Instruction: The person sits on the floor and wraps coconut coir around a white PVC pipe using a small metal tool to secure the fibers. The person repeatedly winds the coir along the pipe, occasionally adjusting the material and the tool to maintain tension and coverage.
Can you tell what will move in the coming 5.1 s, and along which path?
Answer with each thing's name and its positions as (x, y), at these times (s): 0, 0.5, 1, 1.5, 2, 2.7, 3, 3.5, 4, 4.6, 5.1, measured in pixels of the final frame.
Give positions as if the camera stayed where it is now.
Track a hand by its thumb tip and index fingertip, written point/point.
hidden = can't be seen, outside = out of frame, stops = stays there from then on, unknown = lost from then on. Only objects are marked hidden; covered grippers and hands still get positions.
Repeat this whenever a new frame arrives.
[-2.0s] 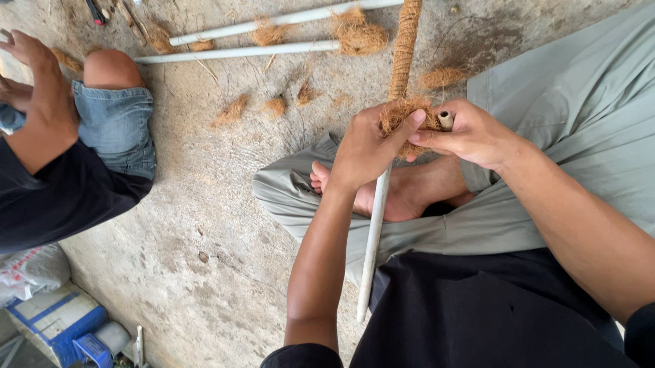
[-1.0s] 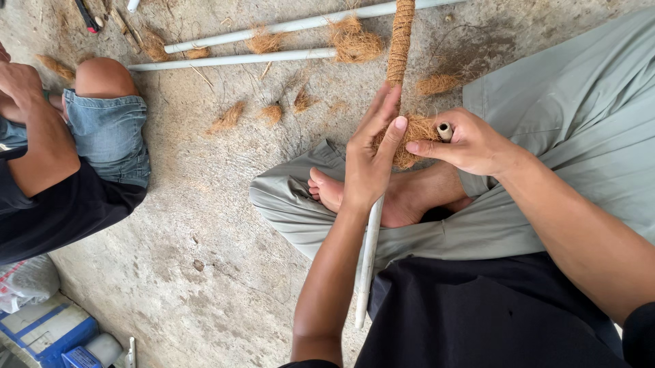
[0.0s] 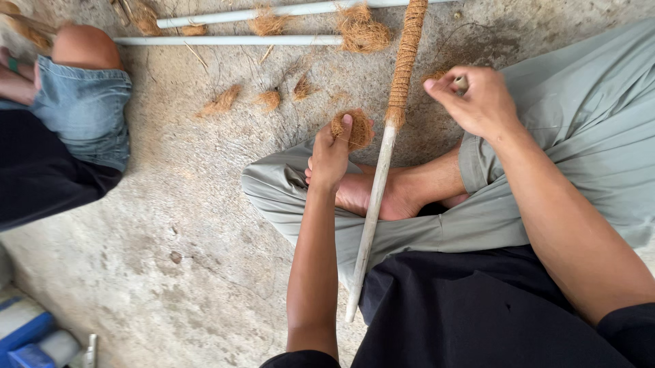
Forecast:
coir-wrapped white PVC pipe: (399, 94) (392, 88) (339, 71) hidden hidden hidden (89, 23) hidden outside hidden outside
clump of brown coir fiber: (354, 129) (384, 118) (381, 78) outside outside (273, 10) (299, 18) (252, 24) outside outside outside
small hollow tube tool: (460, 83) (431, 62) outside hidden hidden outside outside outside outside outside outside
left hand: (347, 117)/(360, 114) (376, 107)/(388, 109) (367, 67)/(388, 57) outside outside (275, 11)/outside (345, 14)/outside (232, 39)/outside (203, 26)/outside (196, 8)/outside (270, 28)/outside
right hand: (430, 90)/(442, 97) (398, 73)/(417, 84) (379, 11)/(399, 22) unknown

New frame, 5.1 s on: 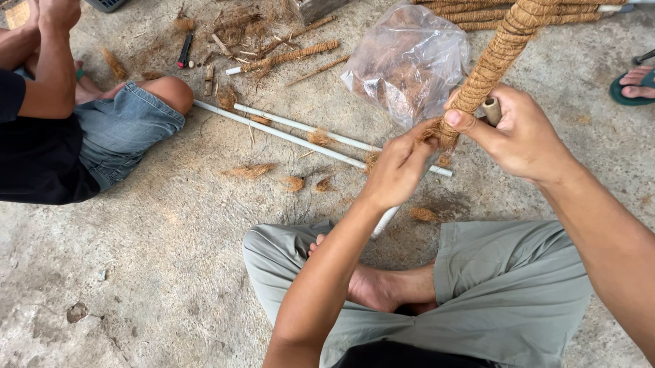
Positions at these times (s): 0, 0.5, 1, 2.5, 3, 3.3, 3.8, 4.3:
coir-wrapped white PVC pipe: (467, 102) (466, 111) (455, 121) (342, 106) (353, 100) (416, 116) (461, 238) (445, 255)
clump of brown coir fiber: (438, 134) (442, 154) (431, 151) hidden hidden hidden hidden hidden
small hollow tube tool: (492, 110) (491, 119) (488, 126) (503, 160) (468, 214) (437, 251) (530, 95) (476, 185)
left hand: (428, 145)/(439, 125) (444, 149)/(442, 133) (461, 158)/(452, 130) (360, 108)/(350, 135) (363, 101)/(355, 105) (386, 120)/(384, 123) (429, 223)/(423, 220) (432, 214)/(414, 226)
right hand: (449, 119)/(453, 119) (450, 128)/(445, 120) (445, 141)/(446, 137) (473, 156)/(511, 168) (453, 200)/(451, 209) (417, 229)/(463, 224) (485, 97)/(532, 127) (453, 188)/(457, 204)

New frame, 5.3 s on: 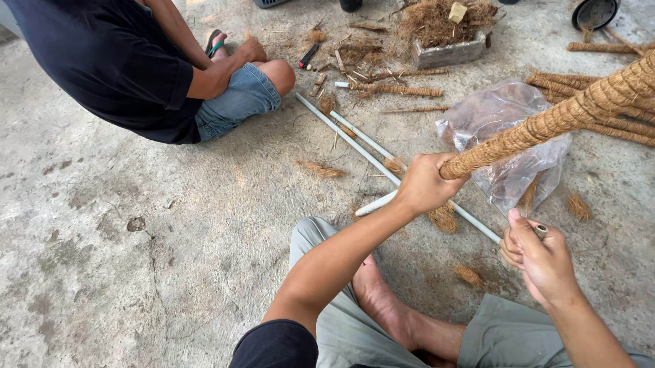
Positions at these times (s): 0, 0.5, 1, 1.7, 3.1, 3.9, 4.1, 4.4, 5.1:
coir-wrapped white PVC pipe: (458, 166) (437, 155) (432, 156) (449, 161) (510, 152) (511, 309) (497, 326) (498, 316) (504, 225)
small hollow tube tool: (539, 232) (543, 216) (522, 224) (528, 243) (543, 260) (569, 258) (550, 285) (519, 309) (551, 262)
left hand: (466, 176)/(467, 164) (453, 169)/(447, 176) (454, 157)/(448, 172) (470, 168)/(456, 192) (506, 163)/(495, 168) (491, 285)/(482, 282) (472, 299)/(471, 290) (507, 279)/(484, 277) (512, 210)/(504, 200)
right hand: (515, 216)/(522, 246) (511, 203)/(521, 232) (496, 208)/(503, 239) (502, 222)/(509, 258) (518, 234)/(533, 266) (542, 257)/(584, 284) (519, 283)/(538, 300) (492, 303)/(497, 324) (503, 235)/(500, 251)

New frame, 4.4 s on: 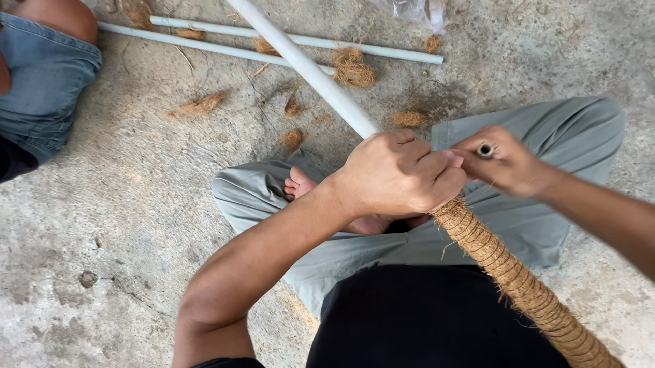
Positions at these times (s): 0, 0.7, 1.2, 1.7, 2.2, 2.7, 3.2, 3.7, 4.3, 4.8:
coir-wrapped white PVC pipe: (457, 221) (427, 80) outside (379, 50) (374, 61) (371, 54) (405, 42) (406, 37) (394, 42) outside
small hollow tube tool: (485, 150) (502, 107) (531, 36) (477, 61) (482, 24) (475, 40) (531, 45) (534, 24) (505, 0) outside
left hand: (454, 164)/(426, 178) (429, 48)/(411, 43) (441, 6)/(433, 25) (407, 70)/(403, 95) (369, 83)/(392, 114) (404, 60)/(407, 81) (433, 47)/(421, 83) (434, 50)/(430, 84) (428, 51)/(424, 89) outside/(441, 19)
right hand: (454, 162)/(467, 179) (434, 81)/(440, 101) (468, 21)/(502, 80) (435, 62)/(461, 101) (438, 31)/(472, 71) (432, 41)/(472, 83) (490, 27)/(498, 82) (493, 7)/(484, 52) outside/(466, 28) outside/(498, 19)

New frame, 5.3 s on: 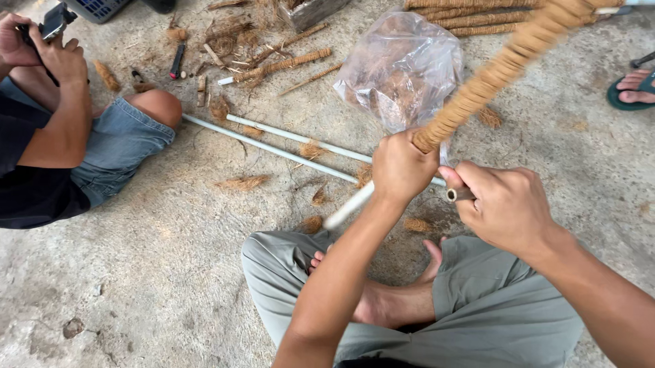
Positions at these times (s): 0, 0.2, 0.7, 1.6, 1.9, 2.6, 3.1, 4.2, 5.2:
coir-wrapped white PVC pipe: (434, 133) (464, 143) (464, 224) (442, 263) (407, 237) (402, 163) (388, 160) (405, 161) (456, 161)
small hollow tube tool: (460, 194) (454, 202) (448, 197) (466, 220) (435, 200) (424, 179) (414, 160) (454, 151) (444, 242)
left hand: (436, 139)/(428, 144) (437, 152)/(431, 153) (442, 220)/(431, 212) (428, 231)/(420, 230) (406, 206)/(404, 204) (397, 173)/(399, 179) (397, 179)/(401, 190) (418, 173)/(413, 187) (435, 171)/(427, 173)
right hand: (448, 179)/(462, 188) (455, 198)/(470, 197) (465, 198)/(445, 192) (439, 222)/(444, 245) (412, 202)/(411, 221) (405, 164)/(408, 183) (403, 169)/(413, 184) (436, 147)/(428, 169) (442, 231)/(457, 232)

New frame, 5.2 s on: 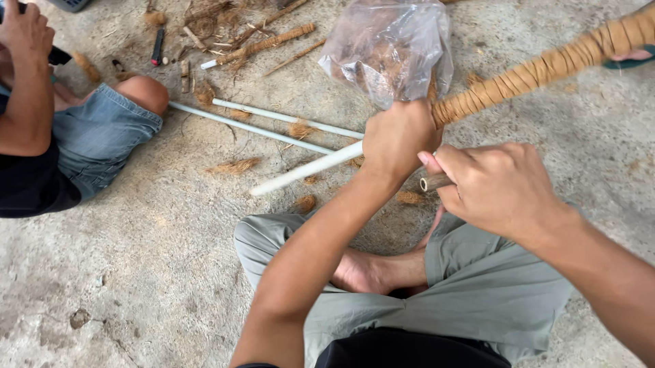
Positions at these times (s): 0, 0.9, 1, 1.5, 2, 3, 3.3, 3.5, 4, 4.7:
coir-wrapped white PVC pipe: (450, 109) (463, 242) (461, 238) (442, 230) (409, 187) (407, 128) (401, 132) (402, 136) (387, 137) (499, 140)
small hollow tube tool: (435, 182) (476, 203) (479, 206) (462, 202) (434, 174) (456, 132) (455, 129) (461, 118) (483, 151) (491, 197)
left hand: (430, 120)/(421, 123) (437, 214)/(432, 211) (437, 209)/(429, 210) (427, 206)/(431, 199) (406, 169)/(406, 163) (426, 142)/(423, 156) (423, 149)/(418, 164) (427, 149)/(421, 162) (414, 141)/(407, 161) (470, 142)/(464, 144)
right hand: (433, 171)/(448, 172) (447, 207)/(463, 222) (453, 208)/(455, 227) (440, 199)/(437, 216) (415, 167)/(401, 175) (434, 133)/(445, 157) (434, 130)/(442, 155) (436, 117)/(438, 145) (456, 142)/(459, 173) (499, 198)/(501, 194)

